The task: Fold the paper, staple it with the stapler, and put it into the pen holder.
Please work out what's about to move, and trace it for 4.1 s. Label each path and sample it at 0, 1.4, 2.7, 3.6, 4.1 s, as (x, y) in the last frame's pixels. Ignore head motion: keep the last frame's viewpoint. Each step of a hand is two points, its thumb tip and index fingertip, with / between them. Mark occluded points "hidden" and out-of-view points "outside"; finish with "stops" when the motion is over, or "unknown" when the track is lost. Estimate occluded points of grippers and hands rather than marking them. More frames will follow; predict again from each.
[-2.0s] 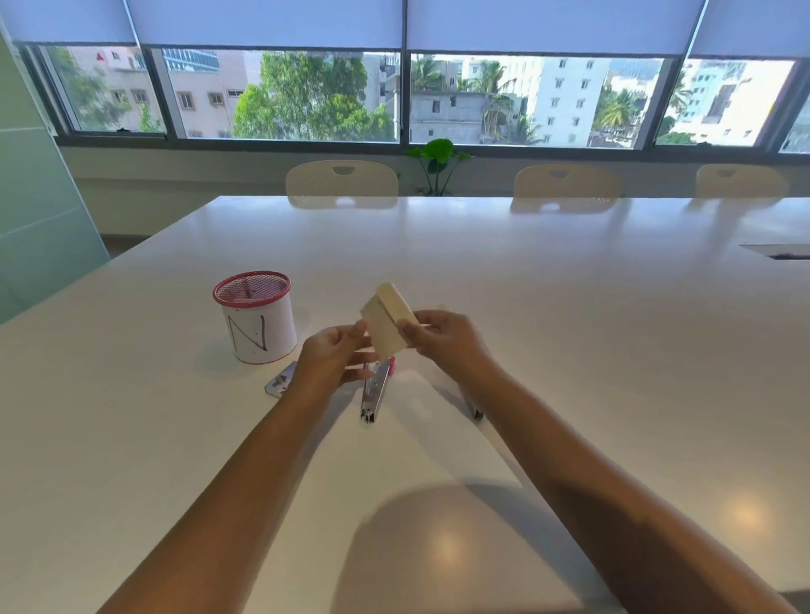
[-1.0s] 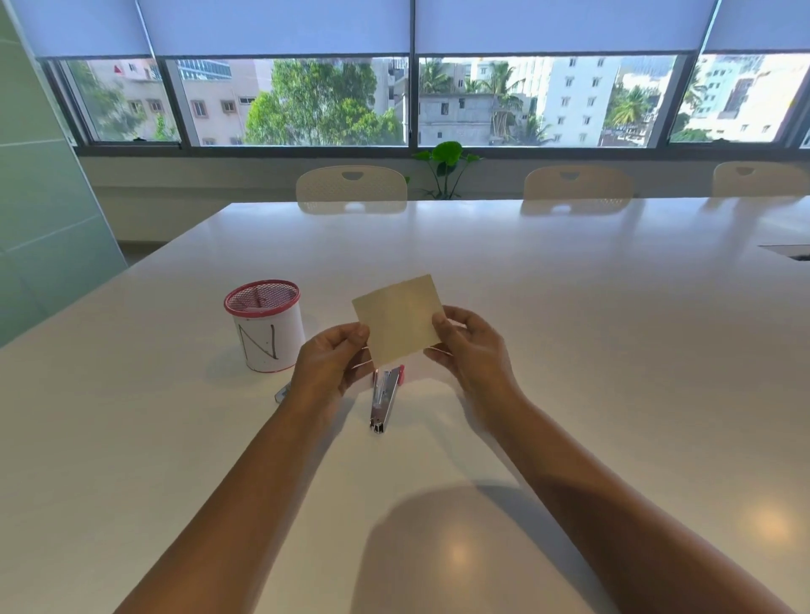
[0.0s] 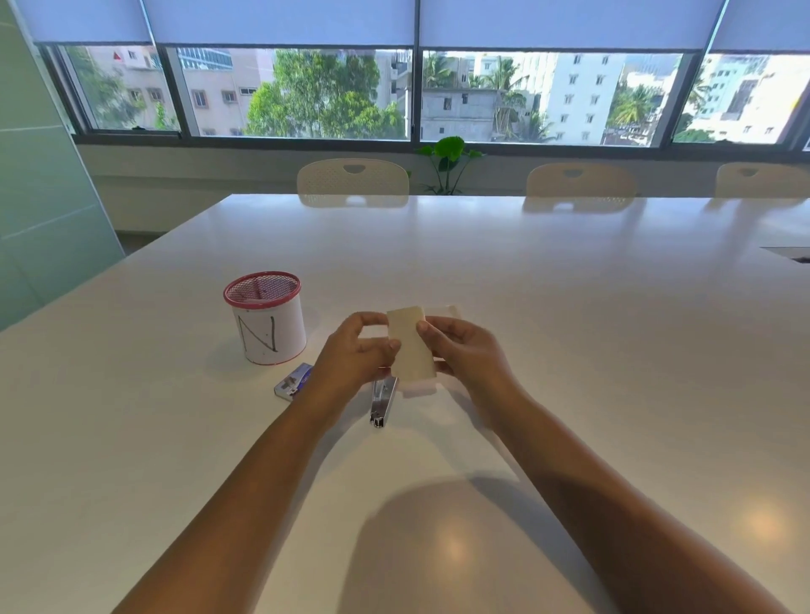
tan paper sheet: (410, 343) (418, 343) (407, 389) (400, 324) (352, 321)
left hand: (399, 335)/(392, 320) (405, 343)/(410, 348) (406, 329)/(405, 335) (395, 308)/(392, 302) (334, 306)/(336, 327)
right hand: (420, 323)/(414, 321) (424, 324)/(423, 317) (397, 347)/(398, 355) (416, 322)/(409, 326) (390, 348)/(418, 329)

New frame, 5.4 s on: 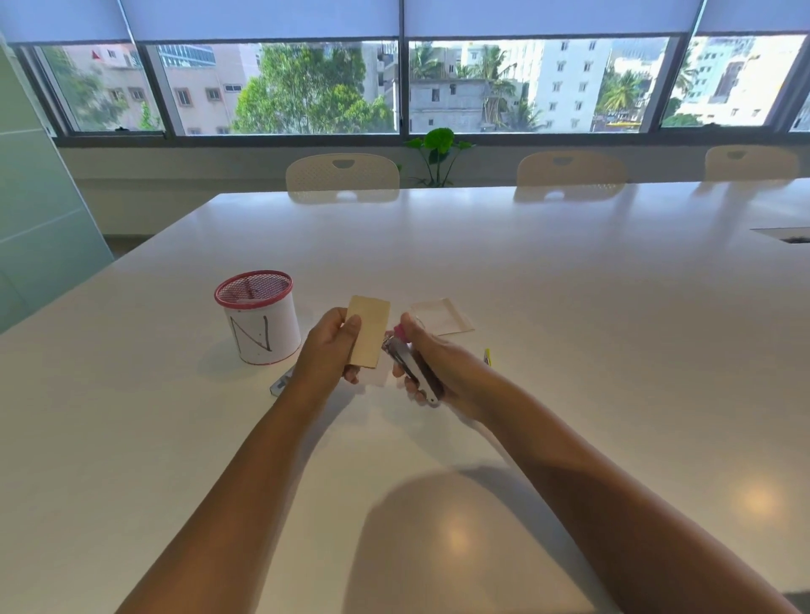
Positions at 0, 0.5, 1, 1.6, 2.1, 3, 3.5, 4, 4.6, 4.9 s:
tan paper sheet: (367, 330) (386, 336) (390, 331) (393, 332) (393, 328) (369, 322) (380, 336) (386, 331) (383, 345) (385, 345)
red-tipped metal stapler: (413, 366) (409, 375) (411, 356) (414, 359) (428, 374) (408, 389) stops
left hand: (356, 312)/(365, 314) (384, 326)/(390, 312) (404, 346)/(401, 330) (404, 338)/(402, 329) (402, 335)/(398, 314) (364, 323)/(362, 322) (367, 319)/(386, 338) (364, 319)/(375, 326) (386, 332)/(392, 327) (382, 333)/(391, 327)
right hand: (399, 316)/(384, 354) (377, 338)/(378, 349) (387, 342)/(385, 340) (387, 338)/(389, 337) (392, 323)/(396, 337) (385, 337)/(424, 328) (395, 330)/(395, 320) (412, 313)/(405, 334) (387, 335)/(390, 345) (404, 333)/(392, 342)

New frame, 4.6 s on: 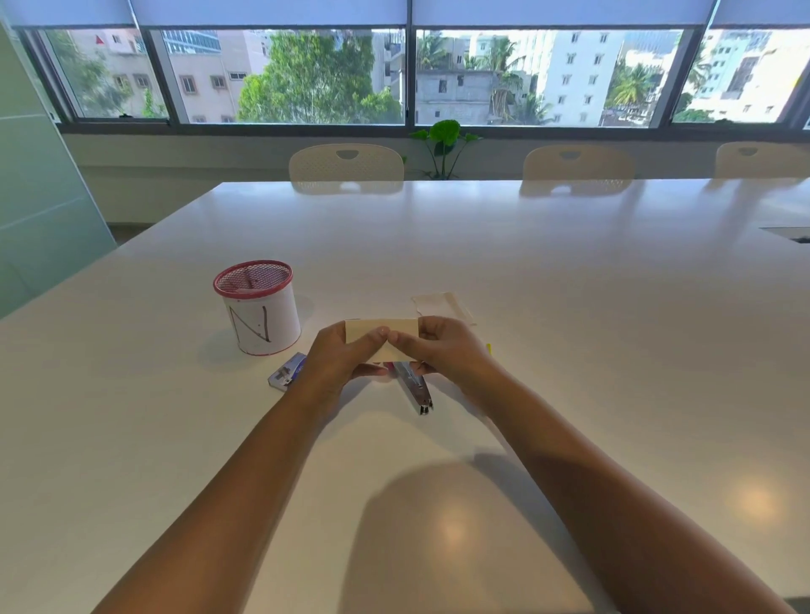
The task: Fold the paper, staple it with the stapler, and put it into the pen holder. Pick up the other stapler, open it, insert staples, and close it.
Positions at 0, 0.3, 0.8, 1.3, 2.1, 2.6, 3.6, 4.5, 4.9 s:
tan paper sheet: (382, 338) (384, 339) (385, 340) (385, 340) (332, 275) (261, 270) hidden (259, 282) (259, 282)
yellow-tipped metal stapler: hidden hidden hidden hidden hidden hidden (480, 378) (446, 357) (437, 337)
left hand: (386, 325)/(391, 321) (381, 326)/(391, 321) (391, 332)/(395, 324) (386, 330)/(389, 322) (316, 257)/(313, 268) (222, 247)/(243, 239) (305, 275)/(315, 268) (418, 318)/(409, 322) (400, 308)/(405, 339)
right hand: (387, 328)/(390, 338) (404, 327)/(392, 335) (396, 330)/(389, 334) (392, 331)/(391, 336) (408, 306)/(395, 321) (406, 307)/(395, 325) (445, 338)/(492, 343) (417, 339)/(432, 328) (406, 328)/(404, 303)

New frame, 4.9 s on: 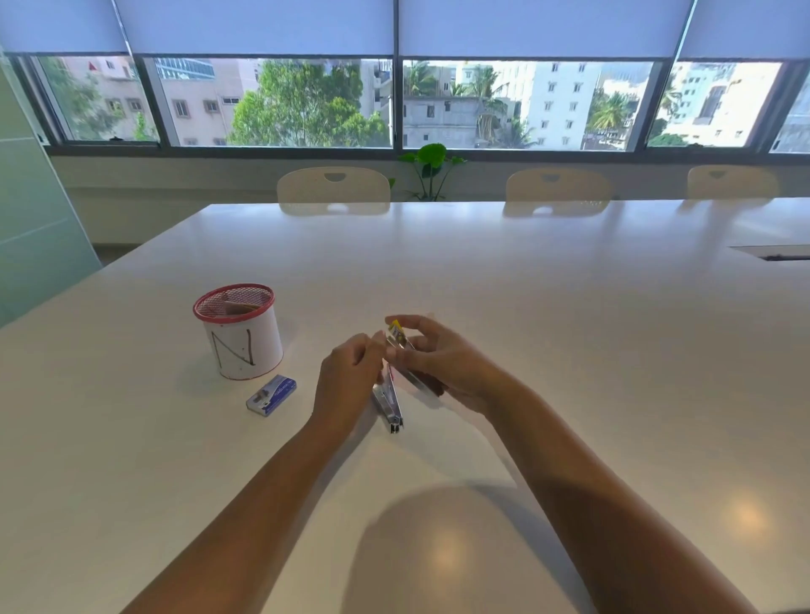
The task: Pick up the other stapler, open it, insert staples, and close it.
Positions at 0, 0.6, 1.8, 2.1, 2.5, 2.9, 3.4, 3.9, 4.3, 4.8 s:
yellow-tipped metal stapler: (413, 358) (407, 353) (461, 368) (458, 362) (459, 358) (461, 357) (460, 366) (441, 355) (440, 347) (422, 363)
left hand: (379, 329)/(385, 360) (393, 331)/(380, 365) (488, 438)/(475, 371) (490, 430)/(476, 373) (475, 433)/(471, 374) (471, 437)/(472, 383) (475, 447)/(473, 384) (470, 437)/(443, 333) (466, 427)/(440, 334) (413, 345)/(399, 293)
right hand: (384, 349)/(384, 324) (400, 329)/(389, 325) (471, 316)/(447, 307) (472, 300)/(435, 310) (470, 290)/(441, 302) (479, 287)/(453, 305) (461, 309)/(438, 304) (437, 325)/(417, 303) (455, 284)/(417, 302) (399, 342)/(383, 321)

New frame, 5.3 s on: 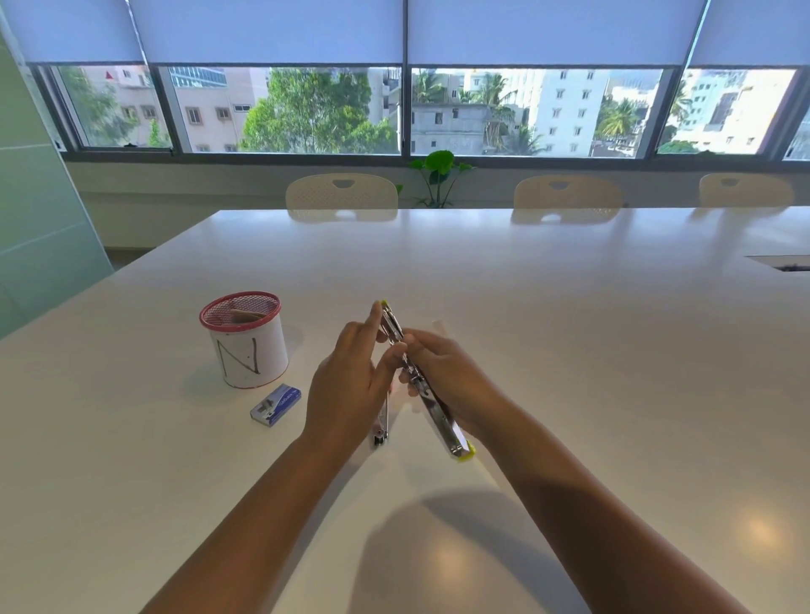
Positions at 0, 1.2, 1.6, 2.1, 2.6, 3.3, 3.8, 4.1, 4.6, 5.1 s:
yellow-tipped metal stapler: (423, 382) (436, 382) (433, 388) (434, 392) (433, 395) (452, 373) (440, 387) (446, 397) (452, 413) (456, 419)
small blue staple box: (275, 404) (275, 404) (275, 404) (275, 404) (275, 404) (275, 404) (275, 404) (286, 396) (306, 383) (325, 369)
left hand: (404, 345)/(381, 291) (396, 345)/(393, 309) (391, 339)/(389, 313) (396, 350)/(396, 350) (398, 351)/(394, 346) (436, 373)/(426, 360) (431, 366)/(427, 352) (331, 334)/(324, 341) (296, 382)/(262, 369) (320, 381)/(311, 353)
right hand: (401, 335)/(378, 337) (402, 331)/(387, 328) (399, 335)/(389, 330) (398, 337)/(387, 345) (407, 331)/(391, 350) (437, 319)/(422, 339) (429, 325)/(419, 339) (429, 333)/(409, 353) (424, 358)/(430, 376) (429, 363)/(438, 368)

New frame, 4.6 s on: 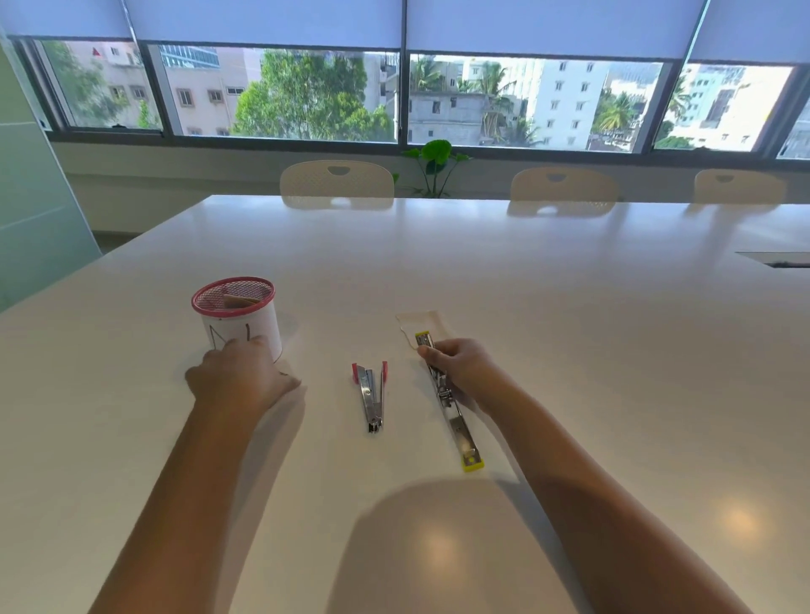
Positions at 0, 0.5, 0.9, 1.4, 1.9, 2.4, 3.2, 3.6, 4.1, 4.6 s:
yellow-tipped metal stapler: (448, 400) (452, 406) (461, 427) stops
small blue staple box: (303, 369) (319, 357) (376, 338) (364, 310) (360, 317) (359, 322) (363, 338) (362, 333) (371, 336) (350, 317)
left hand: (290, 369)/(256, 355) (314, 368)/(305, 340) (373, 343)/(366, 314) (341, 312)/(345, 302) (350, 309)/(357, 298) (353, 315)/(352, 304) (357, 330)/(360, 317) (353, 324)/(354, 312) (366, 334)/(366, 323) (343, 313)/(343, 304)
right hand: (419, 347)/(425, 365) (424, 352)/(433, 357) (424, 313)/(421, 307) (395, 313)/(386, 301) (386, 338)/(380, 327) (389, 337)/(386, 328) (389, 358)/(381, 352) (385, 349)/(387, 346) (390, 349)/(396, 342) (417, 316)/(424, 310)

